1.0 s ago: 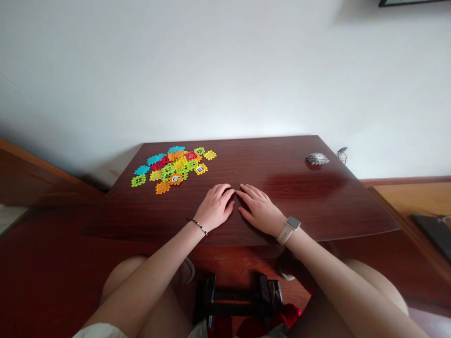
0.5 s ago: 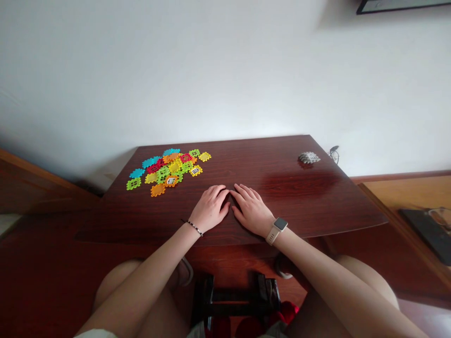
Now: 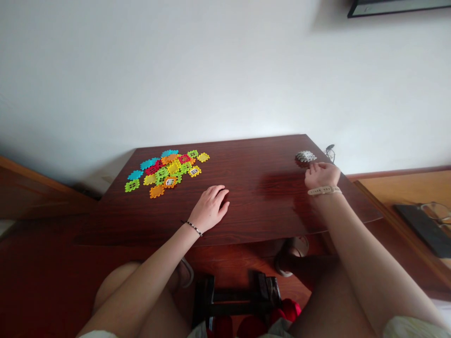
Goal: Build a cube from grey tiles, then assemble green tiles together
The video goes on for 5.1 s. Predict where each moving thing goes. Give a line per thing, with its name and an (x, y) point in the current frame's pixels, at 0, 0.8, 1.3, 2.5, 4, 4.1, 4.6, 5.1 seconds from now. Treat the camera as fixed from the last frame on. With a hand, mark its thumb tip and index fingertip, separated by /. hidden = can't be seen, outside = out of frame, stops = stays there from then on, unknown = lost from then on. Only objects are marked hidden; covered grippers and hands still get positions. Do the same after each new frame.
right hand: (324, 159)/(315, 152) (329, 153)/(306, 152) (329, 153)/(306, 154) (297, 155)/(325, 142) (296, 157)/(329, 141) (297, 157)/(332, 142) (232, 201)/(229, 187) (233, 201)/(229, 188)

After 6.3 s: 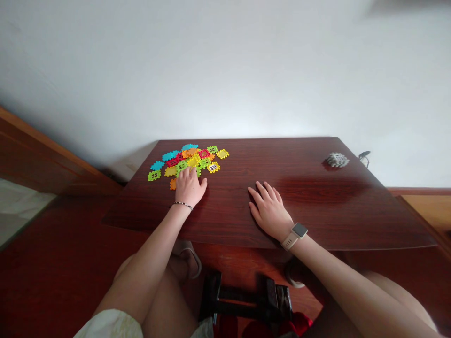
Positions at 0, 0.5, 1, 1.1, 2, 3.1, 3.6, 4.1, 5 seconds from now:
green window tile: (195, 172) (195, 172) (197, 174) (197, 173) (225, 192) (237, 204) (244, 193) stops
left hand: (204, 179)/(199, 171) (195, 190)/(191, 188) (200, 183)/(198, 174) (202, 182)/(199, 173) (226, 198)/(227, 198) (236, 191)/(235, 191) (244, 203)/(246, 185) (243, 202)/(247, 184) (242, 203)/(245, 189)
right hand: (251, 203)/(249, 189) (251, 203)/(249, 189) (251, 203)/(249, 189) (251, 203)/(249, 189) (251, 202)/(249, 189) (241, 213)/(238, 194) (247, 203)/(250, 188) (251, 196)/(249, 183) (248, 206)/(245, 187)

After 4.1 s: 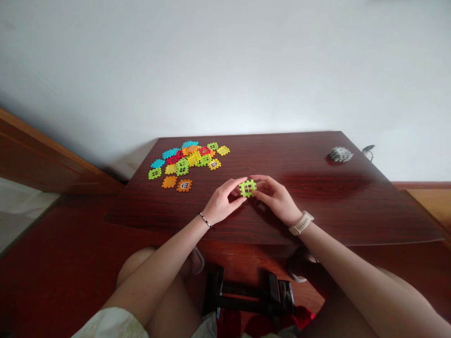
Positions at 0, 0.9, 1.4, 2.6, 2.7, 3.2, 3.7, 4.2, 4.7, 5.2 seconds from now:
green window tile: (247, 188) (248, 191) (252, 197) (247, 195) stops
left hand: (245, 198)/(250, 180) (244, 199)/(247, 185) (249, 205)/(248, 193) (247, 204)/(251, 186) (243, 202)/(251, 185) (243, 201)/(253, 184) (242, 202)/(254, 186) (213, 174)/(210, 162) (173, 172)/(161, 171) (171, 173)/(163, 167)
right hand: (254, 192)/(252, 179) (251, 202)/(247, 183) (255, 205)/(248, 183) (261, 197)/(253, 190) (261, 198)/(253, 190) (256, 202)/(250, 185) (255, 201)/(249, 187) (256, 201)/(249, 189) stops

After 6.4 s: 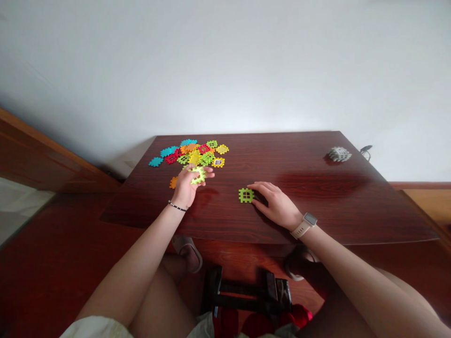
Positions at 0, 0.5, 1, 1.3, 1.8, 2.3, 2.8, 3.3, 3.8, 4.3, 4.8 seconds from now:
green window tile: (246, 195) (249, 192) (251, 190) (258, 190) (254, 193) (254, 195) (253, 195) (252, 196) (252, 193) (254, 196) (254, 197)
green window tile: (199, 176) (232, 182) (232, 185) (235, 191) (237, 191) (237, 195) (236, 195) (237, 196) (236, 193) (239, 197) (242, 199)
left hand: (202, 173)/(196, 175) (235, 188)/(227, 172) (234, 185)/(233, 184) (238, 191)/(237, 181) (240, 193)/(237, 183) (243, 193)/(242, 189) (242, 193)/(241, 190) (243, 195)/(242, 191) (242, 194)/(241, 186) (236, 201)/(241, 190) (242, 204)/(251, 200)
right hand: (254, 199)/(246, 189) (257, 198)/(250, 182) (259, 196)/(251, 181) (261, 195)/(252, 188) (254, 194)/(251, 188) (251, 197)/(249, 188) (251, 197)/(250, 189) (249, 197)/(249, 191) (250, 197)/(250, 182) (256, 201)/(252, 190) (256, 199)/(250, 191)

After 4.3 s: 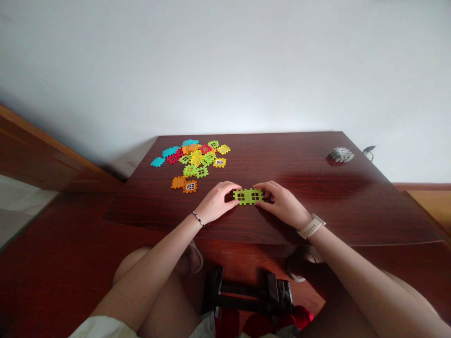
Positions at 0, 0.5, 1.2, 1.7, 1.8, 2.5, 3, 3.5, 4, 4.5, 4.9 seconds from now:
green window tile: (202, 172) (202, 172) (202, 172) (202, 172) (202, 172) (202, 172) (202, 172) (204, 174) (207, 170) (210, 172) (205, 161)
plain yellow tile: (189, 172) (189, 172) (189, 172) (189, 172) (189, 172) (189, 172) (192, 172) (196, 171) (199, 171) (202, 171) (205, 171)
left hand: (237, 201)/(243, 190) (244, 204)/(252, 200) (245, 207)/(253, 204) (238, 201)/(250, 196) (230, 194)/(239, 189) (216, 188)/(223, 186) (204, 178)/(199, 167) (208, 180)/(203, 171) (210, 175)/(205, 165) (215, 177)/(213, 166) (202, 160)/(205, 155)
right hand: (257, 202)/(253, 190) (257, 199)/(252, 191) (255, 201)/(249, 191) (270, 194)/(266, 172) (275, 192)/(270, 172) (266, 197)/(263, 184) stops

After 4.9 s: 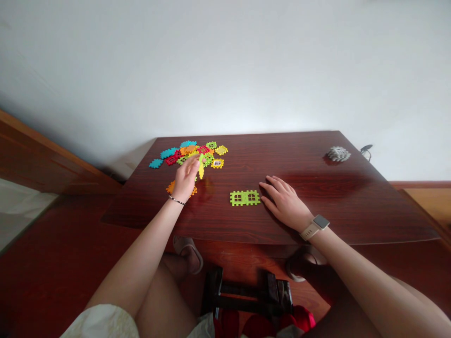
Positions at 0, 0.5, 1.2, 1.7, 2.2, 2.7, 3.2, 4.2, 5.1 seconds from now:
green window tile: (202, 161) (224, 175) (229, 181) (230, 181) (230, 181) (231, 181) (234, 186) (248, 188) (243, 188)
plain yellow tile: (202, 172) (234, 190) (243, 191) (244, 191) (244, 191) (243, 196) (248, 187) (195, 165) (194, 166)
left hand: (199, 161)/(202, 156) (217, 172)/(232, 170) (235, 185)/(235, 182) (237, 186)/(236, 182) (236, 187)/(235, 183) (237, 187)/(238, 183) (239, 190)/(243, 184) (197, 166)/(197, 163) (243, 195)/(243, 183)
right hand: (264, 197)/(261, 185) (246, 195)/(243, 180) (248, 191)/(247, 183) (249, 191)/(246, 185) (250, 191)/(246, 186) (249, 194)/(245, 189) (253, 189)/(257, 189) (252, 191)/(257, 188) (254, 194)/(251, 182)

